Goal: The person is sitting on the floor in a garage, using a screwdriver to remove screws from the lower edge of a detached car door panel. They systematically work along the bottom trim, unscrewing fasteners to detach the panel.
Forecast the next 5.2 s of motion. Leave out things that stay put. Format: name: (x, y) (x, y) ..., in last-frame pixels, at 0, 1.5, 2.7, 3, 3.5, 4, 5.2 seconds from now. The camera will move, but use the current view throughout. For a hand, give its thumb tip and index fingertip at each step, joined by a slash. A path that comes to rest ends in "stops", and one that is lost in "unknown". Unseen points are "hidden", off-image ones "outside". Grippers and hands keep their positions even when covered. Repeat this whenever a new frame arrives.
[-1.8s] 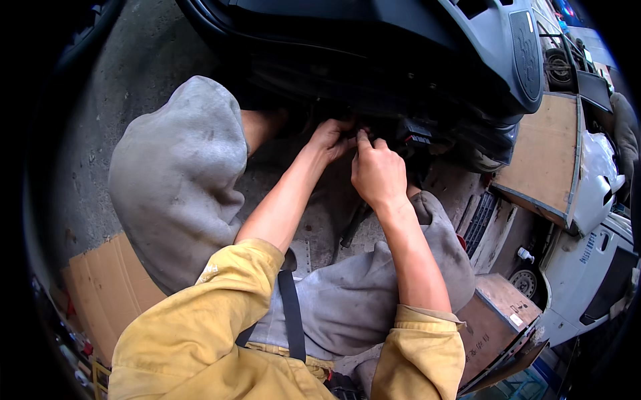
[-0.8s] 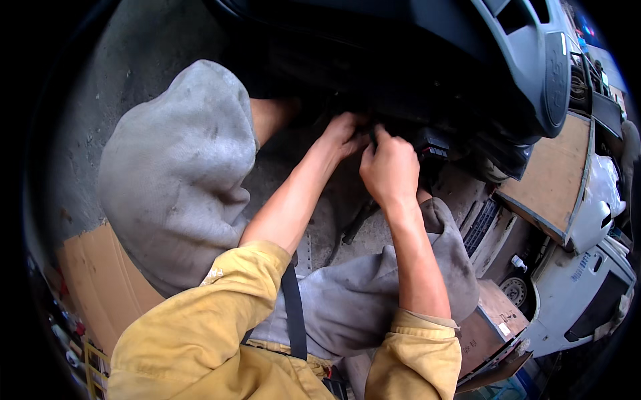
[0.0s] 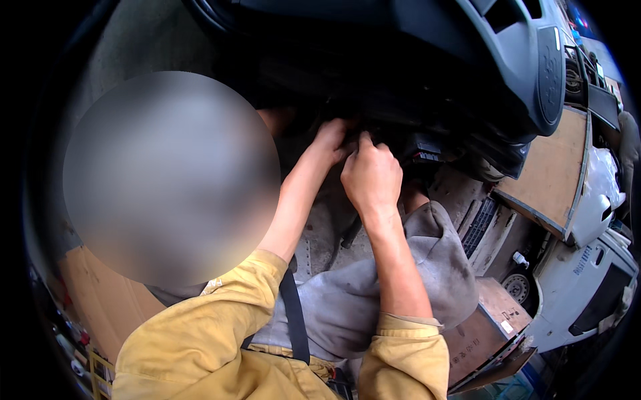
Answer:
green-handled flathead screwdriver: (359, 138) (366, 177) (283, 132) (282, 114) (274, 98) (287, 88) hidden
left hand: (354, 116)/(358, 115) (326, 116)/(308, 93) (307, 112)/(319, 116) (298, 114)/(309, 117) (277, 85)/(290, 87) (293, 80)/(304, 82) (293, 91)/(303, 95)
right hand: (357, 154)/(365, 135) (365, 185)/(377, 172) (271, 125)/(298, 113) (271, 101)/(289, 105) (264, 82)/(281, 93) (282, 76)/(294, 87) (258, 112)/(269, 114)

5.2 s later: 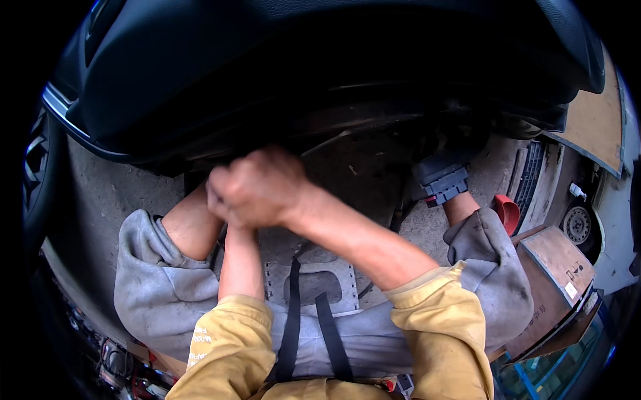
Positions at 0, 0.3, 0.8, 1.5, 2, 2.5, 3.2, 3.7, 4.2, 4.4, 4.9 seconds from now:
left hand: (249, 137)/(267, 131) (254, 136)/(272, 130) (259, 129)/(278, 123) (280, 181)/(300, 169) (281, 204)/(299, 193) (294, 199)/(310, 191) (289, 194)/(306, 188) (290, 197)/(308, 191) (288, 194)/(304, 189) (291, 194)/(308, 188) (296, 188)/(313, 181)
right hand: (218, 192)/(233, 185) (218, 190)/(234, 183) (234, 188)/(247, 181) unknown

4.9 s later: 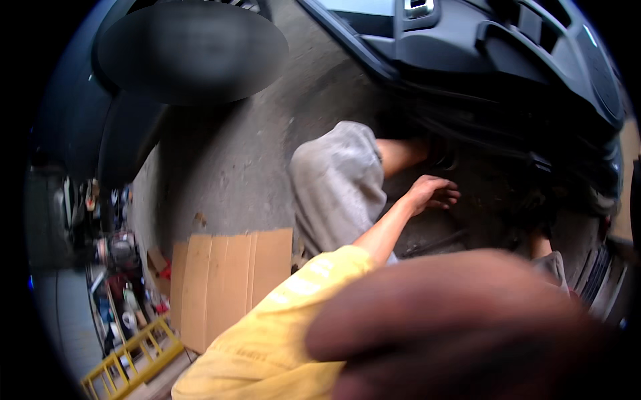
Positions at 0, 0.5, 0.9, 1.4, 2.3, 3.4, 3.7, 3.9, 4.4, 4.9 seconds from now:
green-handled flathead screwdriver: hidden (507, 228) (501, 223) (481, 224) (494, 200) (496, 200) (506, 201) (499, 205) (508, 203) (487, 204)
left hand: (447, 179)/(455, 185) (441, 179)/(448, 185) (443, 178)/(452, 186) (473, 199)/(480, 219) (493, 174)/(499, 185) (492, 167)/(494, 176) (501, 166)/(503, 176) (494, 169)/(496, 177) (502, 170)/(507, 176) (486, 168)/(487, 178)
right hand: (290, 390)/(349, 344) (530, 143)/(498, 166) (525, 148)/(494, 167) (469, 202)/(476, 198) (488, 199)/(502, 183) (493, 200)/(498, 180) (501, 201)/(506, 181) (496, 202)/(502, 182) (503, 198)/(510, 178) (484, 202)/(491, 184)

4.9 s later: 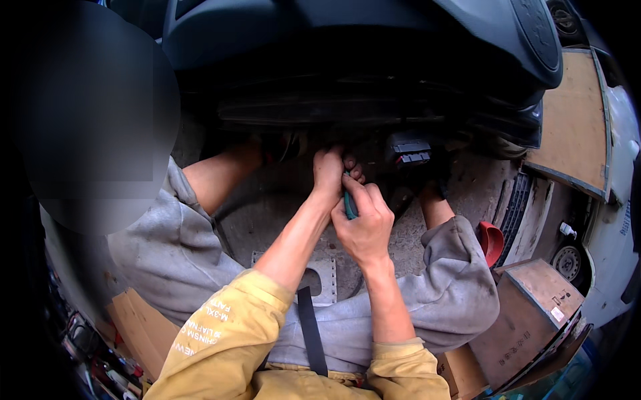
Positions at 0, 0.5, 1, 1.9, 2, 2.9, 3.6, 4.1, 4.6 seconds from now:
green-handled flathead screwdriver: (349, 197) (347, 209) (378, 193) (388, 211) (393, 210) hidden hidden (374, 225) (377, 224)
left hand: (345, 143)/(346, 159) (353, 166)/(353, 176) (365, 160)/(363, 147) (333, 162)/(341, 133) (335, 161)/(341, 131) (342, 152)/(355, 147) (355, 152)/(367, 150) (346, 151)/(357, 147) (346, 151)/(358, 146)
right hand: (342, 201)/(347, 176) (332, 217)/(360, 189) (363, 202)/(369, 197) (386, 198)/(378, 208) (393, 199)/(383, 212) (346, 162)/(355, 164) (357, 168)/(361, 177) (350, 162)/(354, 163) (351, 163)/(355, 165)

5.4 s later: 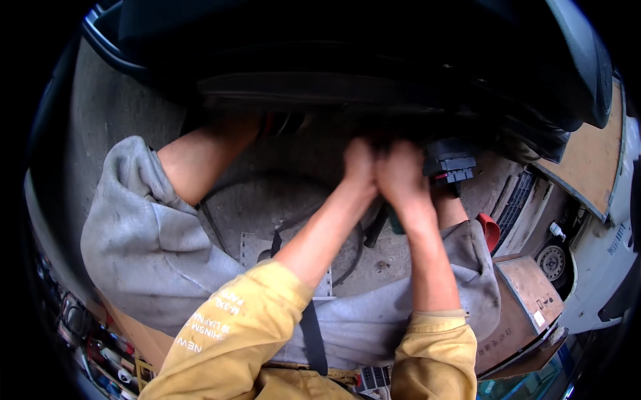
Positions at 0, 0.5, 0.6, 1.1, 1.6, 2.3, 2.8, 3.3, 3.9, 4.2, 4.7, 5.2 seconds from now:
green-handled flathead screwdriver: (396, 220) (396, 219) (394, 220) (384, 224) (384, 226) (381, 228) (372, 231) (370, 219) (384, 259) (374, 275) (372, 277) (368, 270)
left hand: (370, 132)/(383, 130) (370, 133)/(381, 129) (346, 133)/(362, 129) (357, 129)/(372, 129) (361, 128)/(376, 128) (353, 133)/(368, 132) (347, 133)/(362, 131) (331, 110)/(337, 101) (337, 96)/(345, 81) (281, 83)/(290, 65) (323, 80)/(320, 68) (299, 80)/(301, 68)
right hand: (377, 149)/(381, 150) (372, 153)/(377, 157) (350, 150)/(354, 154) (366, 147)/(370, 152) (368, 145)/(370, 152) (360, 149)/(363, 154) (355, 148)/(356, 154) (371, 170)/(370, 171) (393, 223)/(391, 216) (381, 245)/(379, 242) (382, 249)/(378, 245) (375, 242)/(373, 240)

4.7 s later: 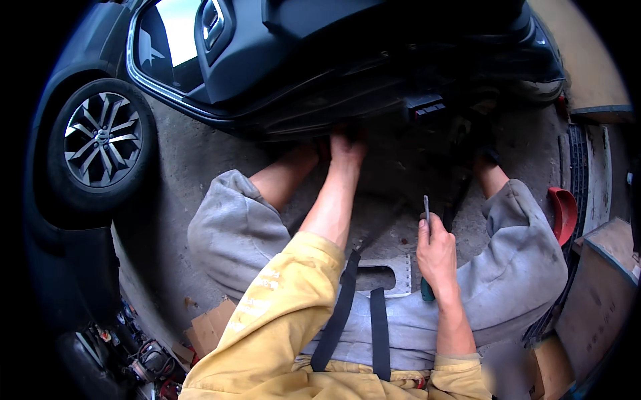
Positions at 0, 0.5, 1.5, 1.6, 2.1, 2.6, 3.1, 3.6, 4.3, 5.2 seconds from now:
green-handled flathead screwdriver: (427, 252) (425, 250) (391, 227) (381, 215) (391, 234) (391, 240) (393, 239) (363, 174) (350, 154) (356, 151)
left hand: (342, 114)/(337, 107) (326, 120)/(325, 111) (324, 134)/(316, 122) (325, 134)/(319, 122) (338, 131)/(340, 125) (333, 129)/(338, 129) (340, 129)/(341, 126) (334, 131)/(340, 130) (341, 134)/(339, 123) (369, 139)/(368, 134)
right hand: (425, 220)/(425, 221) (421, 218)/(423, 221) (375, 205)/(374, 205) (365, 208)/(370, 199) (382, 229)/(387, 221) (382, 240)/(390, 228) (384, 240)/(393, 225) (367, 187)/(369, 161) (360, 179)/(345, 152) (364, 170)/(354, 146)

